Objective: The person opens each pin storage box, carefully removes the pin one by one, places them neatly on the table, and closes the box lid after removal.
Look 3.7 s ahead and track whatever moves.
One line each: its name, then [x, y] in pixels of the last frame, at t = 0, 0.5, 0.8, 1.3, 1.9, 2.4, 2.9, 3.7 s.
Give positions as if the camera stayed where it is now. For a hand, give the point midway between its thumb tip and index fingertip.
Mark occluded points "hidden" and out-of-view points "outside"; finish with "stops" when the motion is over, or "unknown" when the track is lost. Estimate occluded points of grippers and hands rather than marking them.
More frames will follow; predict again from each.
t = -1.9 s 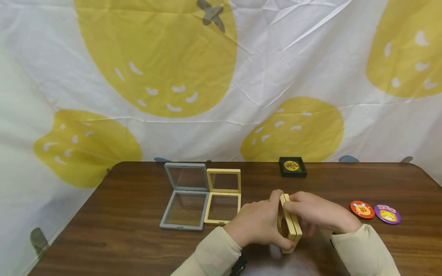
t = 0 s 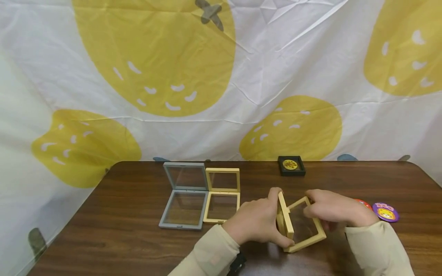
cream-yellow hinged pin box: [297, 223] [297, 225] [297, 227] [297, 229] [292, 229] stops
right hand: [297, 208] [304, 212] [305, 212] [308, 212] [280, 222] [279, 224] unknown

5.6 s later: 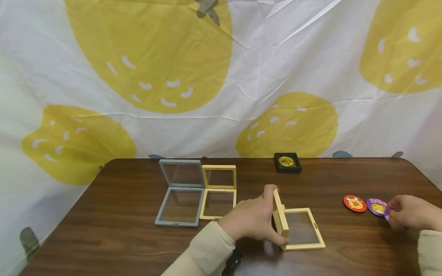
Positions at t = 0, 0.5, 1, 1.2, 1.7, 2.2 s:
cream-yellow hinged pin box: [293, 225] [293, 225] [293, 224] [293, 224] [283, 218] [275, 207]
left hand: [274, 208] [274, 209] [274, 209] [274, 207] [267, 198] [250, 191]

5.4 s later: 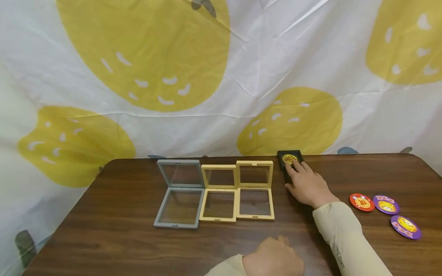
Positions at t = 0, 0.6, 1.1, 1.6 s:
small black hinged pin box: [290, 160] [297, 171] [304, 199] [297, 213]
yellow round sunflower pin: [289, 159] [296, 171] hidden hidden
right hand: [277, 172] [286, 181] [299, 204] [297, 217]

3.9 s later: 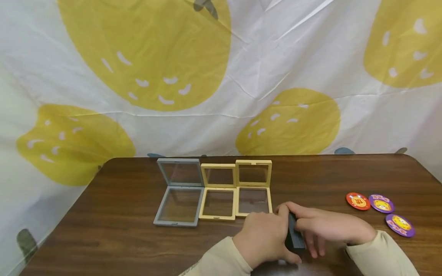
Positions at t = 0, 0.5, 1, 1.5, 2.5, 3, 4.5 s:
small black hinged pin box: [296, 234] [297, 234] [298, 235] [303, 239] [308, 252] [308, 254] [296, 248]
left hand: [283, 228] [284, 231] [282, 233] stops
right hand: [276, 215] [282, 218] [282, 216] [297, 220] [285, 224] [290, 232] [287, 237]

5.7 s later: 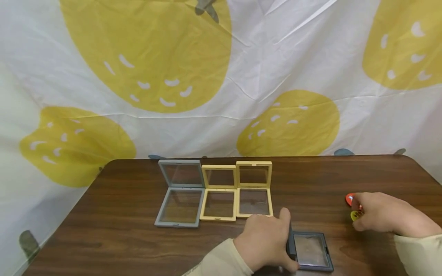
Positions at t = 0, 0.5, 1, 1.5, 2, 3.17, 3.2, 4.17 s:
small black hinged pin box: [307, 250] [307, 250] [307, 250] [308, 251] [305, 224] [286, 186] [286, 186] [285, 192]
yellow round sunflower pin: [356, 216] [361, 219] [367, 221] [373, 224] stops
left hand: [281, 239] [281, 240] [280, 239] [284, 239] [277, 237] [282, 251] stops

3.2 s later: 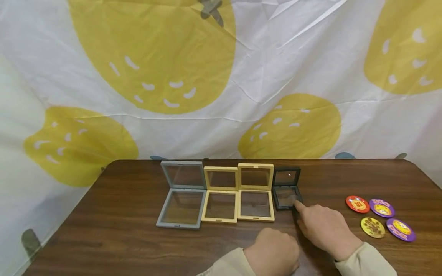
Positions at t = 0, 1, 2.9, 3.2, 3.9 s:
small black hinged pin box: [287, 189] [287, 195] [286, 199] [287, 202] hidden
right hand: [287, 207] [287, 214] [283, 178] [285, 180] unknown

